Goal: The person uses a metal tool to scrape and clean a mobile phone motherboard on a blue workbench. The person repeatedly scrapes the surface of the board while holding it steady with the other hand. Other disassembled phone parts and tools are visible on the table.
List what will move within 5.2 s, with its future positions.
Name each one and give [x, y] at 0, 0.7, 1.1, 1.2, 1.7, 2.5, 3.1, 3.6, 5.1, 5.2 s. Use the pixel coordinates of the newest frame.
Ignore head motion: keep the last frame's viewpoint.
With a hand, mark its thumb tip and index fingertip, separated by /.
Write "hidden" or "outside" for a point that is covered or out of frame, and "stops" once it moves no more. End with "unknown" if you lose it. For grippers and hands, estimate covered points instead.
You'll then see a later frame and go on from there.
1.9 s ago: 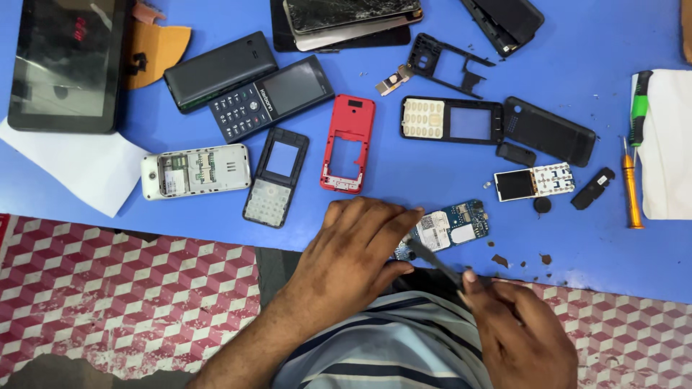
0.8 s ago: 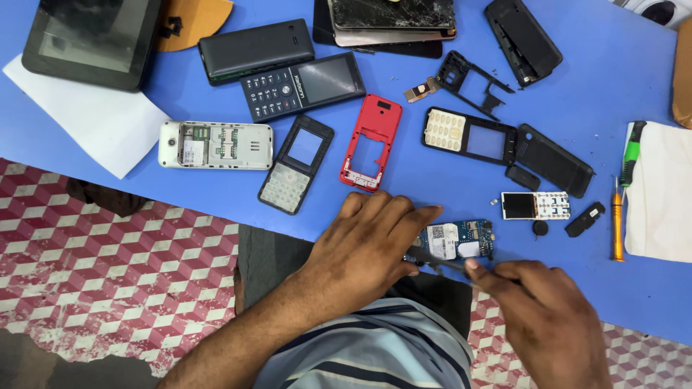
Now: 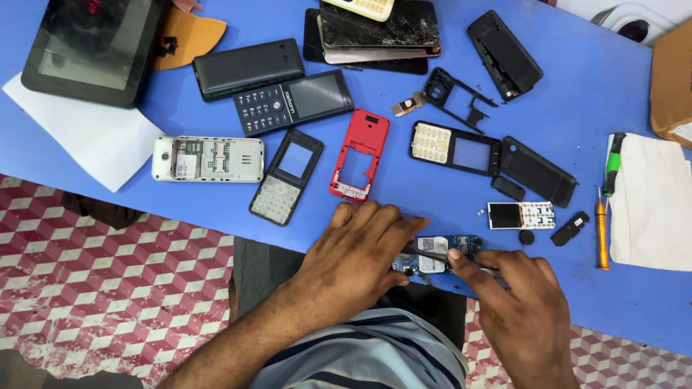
dark gray cleaning toothbrush: [465, 264] [473, 291] [441, 310] [440, 323] [458, 336] [438, 338] [438, 316] [472, 302] [449, 303] [456, 320]
left hand: [403, 287]/[423, 221] [406, 287]/[433, 239] [407, 282]/[422, 267] [407, 282]/[417, 269] [405, 287]/[410, 269] [397, 295]/[419, 258] [416, 285]/[419, 260] [413, 278]/[425, 244] [411, 282]/[432, 234] [412, 280]/[431, 229]
right hand: [484, 280]/[464, 256] [482, 308]/[487, 303] [443, 330]/[451, 306] [441, 334]/[449, 314] [455, 347]/[464, 333] [446, 348]/[446, 337] [442, 335]/[453, 307] [464, 320]/[474, 306] [454, 325]/[463, 300] [455, 329]/[464, 300]

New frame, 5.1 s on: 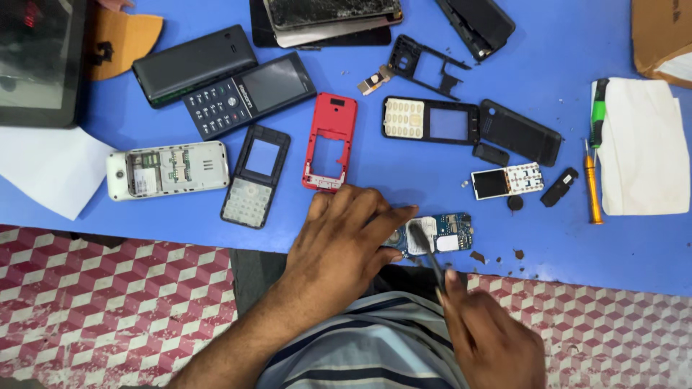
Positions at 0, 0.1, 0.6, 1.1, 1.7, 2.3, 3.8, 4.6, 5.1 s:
dark gray cleaning toothbrush: [441, 278] [449, 294] [471, 270] [482, 272] [489, 269] [503, 265] [524, 247] [502, 243] [506, 257]
left hand: [397, 263]/[413, 211] [398, 262]/[411, 207] [397, 260]/[408, 203] [389, 252]/[414, 228] [393, 254]/[415, 233] [391, 253]/[414, 234] [400, 261]/[419, 235] stops
right hand: [448, 299]/[454, 273] [450, 303]/[454, 273] [472, 295]/[481, 277] [485, 297]/[490, 273] [494, 297]/[502, 274] [509, 293]/[511, 264] [531, 248]/[536, 253] [528, 255]/[520, 254] [534, 267]/[531, 265]

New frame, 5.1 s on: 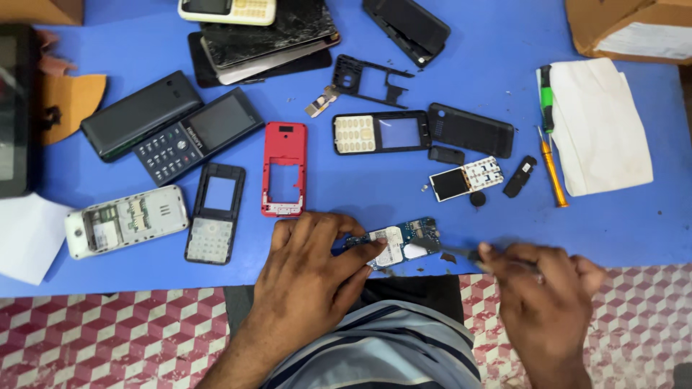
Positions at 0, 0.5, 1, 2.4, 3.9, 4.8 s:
dark gray cleaning toothbrush: [476, 256] [461, 259] [491, 256] [477, 271] [461, 296] [495, 259]
left hand: [366, 275]/[378, 247] [364, 273]/[378, 244] [358, 271]/[374, 244] [358, 266]/[378, 241] [357, 269]/[376, 250] [364, 273]/[373, 219]
right hand: [503, 262]/[499, 261] [492, 263]/[488, 255] [498, 261]/[498, 262] [490, 282]/[490, 272] [459, 312]/[467, 298] [483, 279]/[495, 263]

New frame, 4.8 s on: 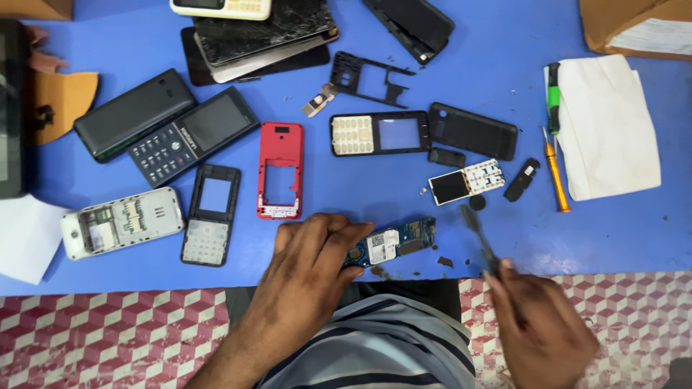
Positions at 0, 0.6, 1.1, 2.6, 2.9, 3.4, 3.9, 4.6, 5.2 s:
dark gray cleaning toothbrush: [493, 263] [444, 306] [487, 264] [460, 213] [464, 207] [455, 247] [460, 209] [457, 194] [442, 205]
blue phone motherboard: [390, 242] [387, 245] [378, 243] [392, 215] [380, 211] stops
left hand: [358, 277]/[367, 224] [349, 263]/[356, 245] [350, 255]/[346, 249] [359, 232]/[354, 207] [348, 229]/[345, 215] [319, 220]/[291, 187] [305, 234]/[267, 193] [295, 229]/[245, 191] [301, 234]/[253, 203]
right hand: [480, 283]/[493, 268] [449, 296]/[455, 280] [481, 295]/[481, 271] [434, 223]/[439, 196] [448, 227]/[455, 196] [460, 270]/[460, 231] [462, 218]/[462, 198] [452, 194]/[456, 180] [449, 219]/[454, 200]

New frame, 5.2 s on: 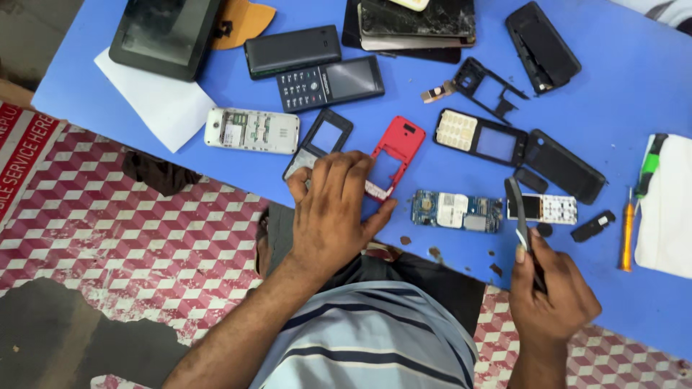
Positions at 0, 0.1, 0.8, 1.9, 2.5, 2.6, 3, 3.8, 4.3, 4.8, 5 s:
dark gray cleaning toothbrush: [522, 230] [529, 231] [539, 233] [527, 232] [525, 222] [525, 223] [544, 238] [584, 309] [581, 309] [533, 252] [471, 273]
left hand: [392, 205]/[370, 162] [393, 206]/[369, 163] [395, 213]/[372, 171] [397, 212]/[374, 168] [397, 204]/[372, 163] [396, 203]/[371, 162] [392, 202]/[369, 161] [371, 189]/[371, 171] [374, 190]/[375, 171] [409, 218]/[385, 171] [426, 246]/[426, 190]
right hand: [525, 246]/[538, 230] [531, 250]/[544, 236] [540, 259]/[549, 249] [529, 253]/[542, 243] [526, 245]/[538, 236] [525, 247]/[536, 236] [544, 257]/[550, 250] [577, 323]/[568, 328] [570, 322]/[565, 329] [527, 271]/[537, 269] [487, 291]/[494, 282]

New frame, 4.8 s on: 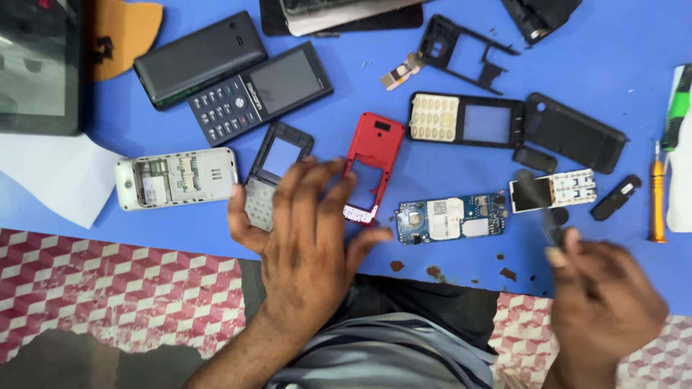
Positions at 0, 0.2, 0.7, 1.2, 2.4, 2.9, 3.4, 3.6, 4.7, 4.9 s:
dark gray cleaning toothbrush: [554, 231] [481, 270] [472, 277] [491, 269] [505, 253] [516, 262] [514, 268] [519, 260] [571, 251] [547, 248]
blue phone motherboard: [451, 217] [451, 217] [470, 221] [464, 218] [462, 218] [461, 221] [457, 221] [457, 215] stops
left hand: [396, 236]/[354, 183] [424, 267]/[412, 203] [422, 256]/[424, 200] [424, 250]/[425, 203] [422, 249]/[426, 202] [421, 254]/[427, 211] [420, 250]/[424, 211] [421, 248]/[422, 205] [419, 248]/[426, 198] [421, 247]/[429, 194]
right hand: [548, 256]/[560, 251] [503, 288]/[510, 279] [488, 297]/[496, 279] [500, 295]/[502, 270] [511, 273]/[512, 256] [526, 282]/[538, 280] [534, 289]/[542, 271] [533, 284]/[542, 263] [585, 269]/[579, 259] [580, 271]/[576, 252]

